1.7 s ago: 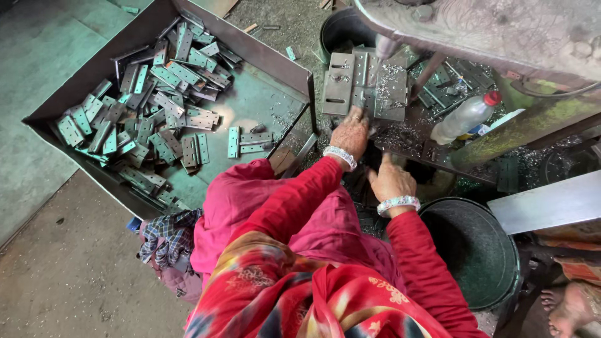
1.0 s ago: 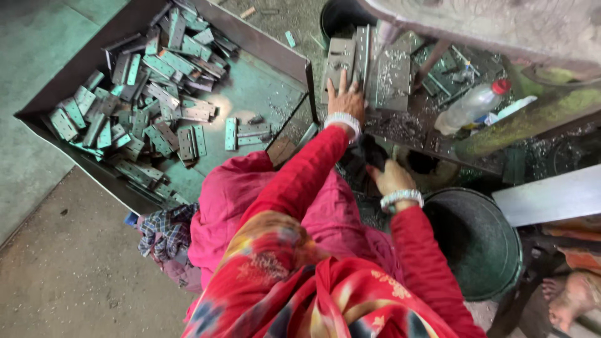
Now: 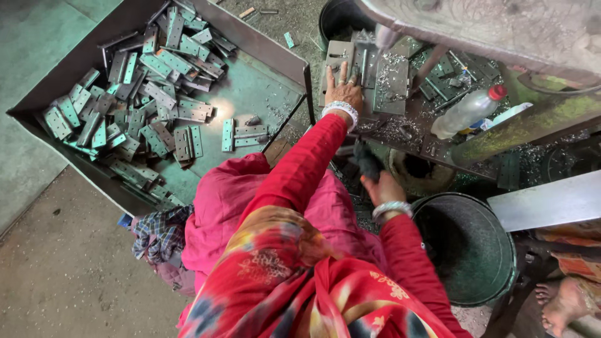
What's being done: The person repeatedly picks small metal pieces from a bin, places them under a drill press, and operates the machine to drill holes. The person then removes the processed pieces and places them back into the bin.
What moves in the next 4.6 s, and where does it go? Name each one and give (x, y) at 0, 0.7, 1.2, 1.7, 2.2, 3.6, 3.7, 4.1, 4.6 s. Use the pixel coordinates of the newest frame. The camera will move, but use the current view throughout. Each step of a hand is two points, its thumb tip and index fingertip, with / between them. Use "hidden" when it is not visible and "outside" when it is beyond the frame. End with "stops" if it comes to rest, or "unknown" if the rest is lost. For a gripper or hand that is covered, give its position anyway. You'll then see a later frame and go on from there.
metal hinge: (362, 66) (363, 56) (371, 109) (381, 98) (364, 98) (365, 63) (366, 73) (366, 65) (363, 59)
left hand: (357, 99)/(354, 96) (362, 84)/(360, 72) (351, 118)/(353, 105) (370, 109)/(367, 101) (364, 119)/(357, 106) (364, 94)/(357, 82) (361, 95)/(357, 83) (362, 97)/(358, 85) (350, 95)/(351, 81)
right hand: (361, 180)/(378, 177) (361, 181)/(379, 178) (373, 149)/(383, 146) (371, 151)/(382, 148) (369, 153)/(378, 149) (360, 178)/(375, 178) (364, 176)/(378, 173) (358, 181)/(375, 182) (360, 181)/(383, 172)

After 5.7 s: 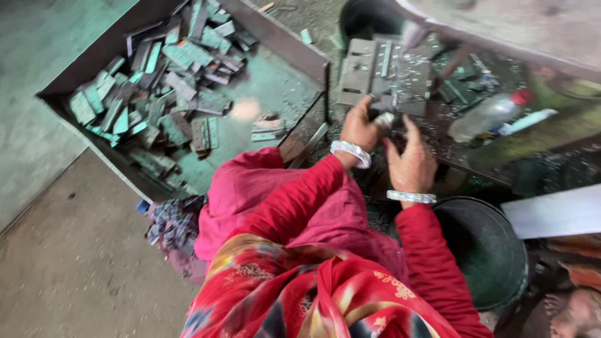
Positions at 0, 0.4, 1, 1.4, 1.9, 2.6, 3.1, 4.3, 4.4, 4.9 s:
cloth-wrapped drill press lever: (387, 150) (387, 150) (387, 150) (388, 156) (382, 171) (382, 169) (383, 167) (388, 156) (386, 155) (385, 160)
metal hinge: (383, 109) (409, 131) (386, 92) (401, 100) (399, 82) (394, 82) (395, 70) (401, 99) (404, 111) (392, 96)
left hand: (384, 118)/(376, 105) (407, 140)/(404, 129) (380, 97)/(377, 84) (393, 115)/(384, 111) (395, 102)/(388, 95) (384, 109)/(382, 98) (385, 99)/(382, 92) (403, 110)/(398, 100) (398, 112)/(389, 94) (392, 111)/(385, 103)
right hand: (389, 143)/(407, 122) (407, 153)/(411, 143) (404, 153)/(419, 144) (397, 158)/(411, 148) (379, 185)/(398, 180) (379, 184)/(394, 187) (379, 185)/(394, 188) (403, 153)/(411, 151) (402, 155)/(409, 154) (396, 157)/(408, 152)

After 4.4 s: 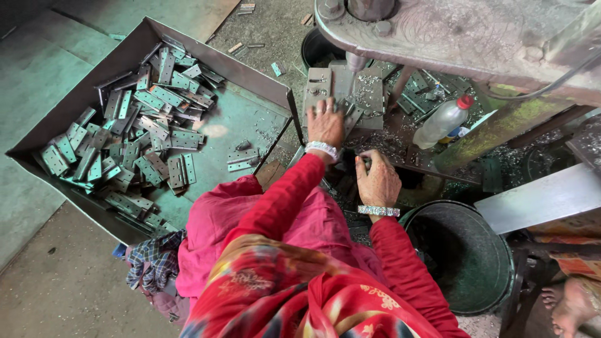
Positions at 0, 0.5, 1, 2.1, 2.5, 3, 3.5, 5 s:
cloth-wrapped drill press lever: (349, 162) (349, 167) (354, 178) (353, 178) (353, 179) (350, 165) (345, 157) (354, 177)
metal hinge: (352, 119) (342, 108) (341, 107) (339, 83) (340, 79) stops
metal hinge: (243, 159) (243, 159) (243, 159) (243, 159) (243, 159) (251, 149) (241, 155) (337, 98)
left hand: (351, 121)/(340, 106) (347, 122)/(340, 115) (341, 123)/(341, 110) (345, 114)/(339, 104) (344, 110)/(339, 95) (253, 149)/(245, 139) (240, 153)/(240, 150) (341, 122)/(339, 107)
right hand: (358, 159)/(364, 157) (354, 162)/(365, 156) (353, 191)/(366, 190) (348, 194)/(364, 196) (349, 191)/(366, 191) (363, 160)/(370, 158) (354, 146)/(362, 145) (351, 188)/(365, 189)

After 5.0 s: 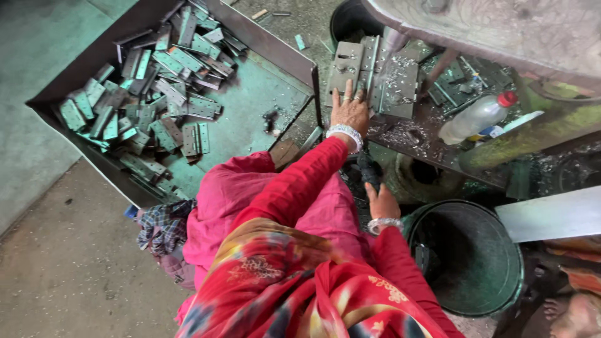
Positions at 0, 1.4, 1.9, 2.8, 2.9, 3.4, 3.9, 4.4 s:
cloth-wrapped drill press lever: (369, 171) (368, 175) (371, 156) (374, 171) (369, 176) (373, 174) (371, 164) (374, 170)
metal hinge: (368, 87) (373, 64) (362, 115) (370, 98) (368, 92) (372, 94) (368, 84) (369, 89)
left hand: (364, 112)/(363, 96) (367, 91)/(367, 83) (357, 125)/(358, 109) (368, 111)/(364, 101) (371, 111)/(365, 98) (370, 113)/(362, 103) stops
right hand: (365, 183)/(378, 185) (360, 188)/(381, 187) (382, 151)/(390, 147) (374, 179)/(391, 173) (364, 186)/(380, 185) (365, 185)/(374, 182) (365, 179)/(378, 181) (367, 183)/(377, 187)

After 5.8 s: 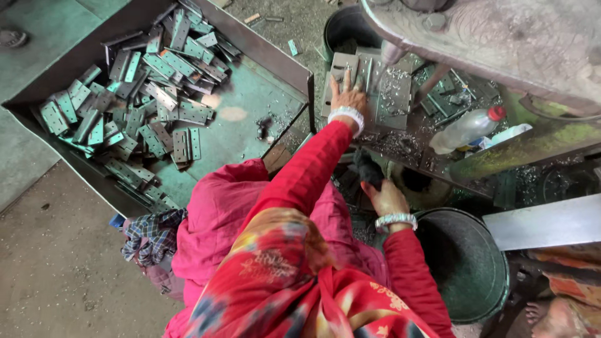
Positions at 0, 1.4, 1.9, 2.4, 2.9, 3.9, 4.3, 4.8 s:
cloth-wrapped drill press lever: (369, 170) (368, 154) (366, 156) (373, 162) (372, 162) (369, 185) (369, 173) (367, 182)
metal hinge: hidden hidden (218, 130) (335, 89) (370, 122) (370, 97) (370, 94) (370, 83)
left hand: (360, 105)/(360, 99) (205, 111)/(202, 100) (215, 139)/(212, 132) (328, 98)/(325, 84) (362, 141)/(360, 126) (370, 116)/(367, 103) (368, 119)/(365, 105) (366, 112)/(362, 102)
right hand: (363, 189)/(378, 192) (386, 146)/(394, 147) (377, 143)/(388, 146) (381, 151)/(390, 153) (380, 154)/(387, 157) (361, 194)/(378, 194) stops

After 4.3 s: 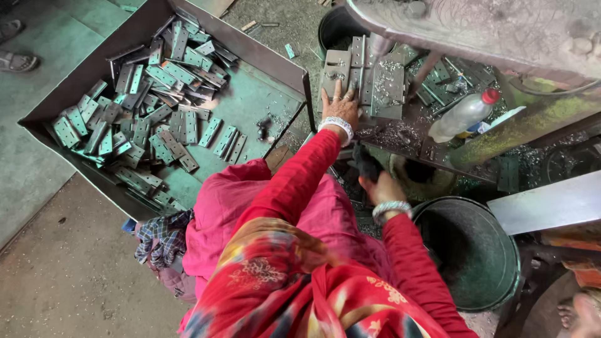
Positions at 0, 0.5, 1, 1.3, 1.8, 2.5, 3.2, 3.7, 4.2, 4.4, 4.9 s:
metal hinge: (361, 84) (359, 74) (362, 64) (358, 82) (377, 82) (375, 108) (361, 101) (360, 88) (361, 83) (366, 69) (358, 66)
left hand: (360, 109)/(357, 96) (357, 102)/(354, 94) (357, 89)/(358, 80) (358, 109)/(350, 101) (378, 99)/(381, 88) (360, 120)/(358, 109) (364, 124)/(357, 116) (363, 116)/(357, 107) (358, 109)/(352, 103) (366, 94)/(360, 80) (360, 92)/(357, 78)
right hand: (361, 181)/(378, 183) (359, 184)/(376, 186) (357, 186)/(375, 185) (371, 163)/(389, 153) (374, 150)/(384, 148) (373, 154)/(380, 153) (372, 156)/(382, 152) (365, 184)/(380, 182) (364, 177)/(382, 179) stops

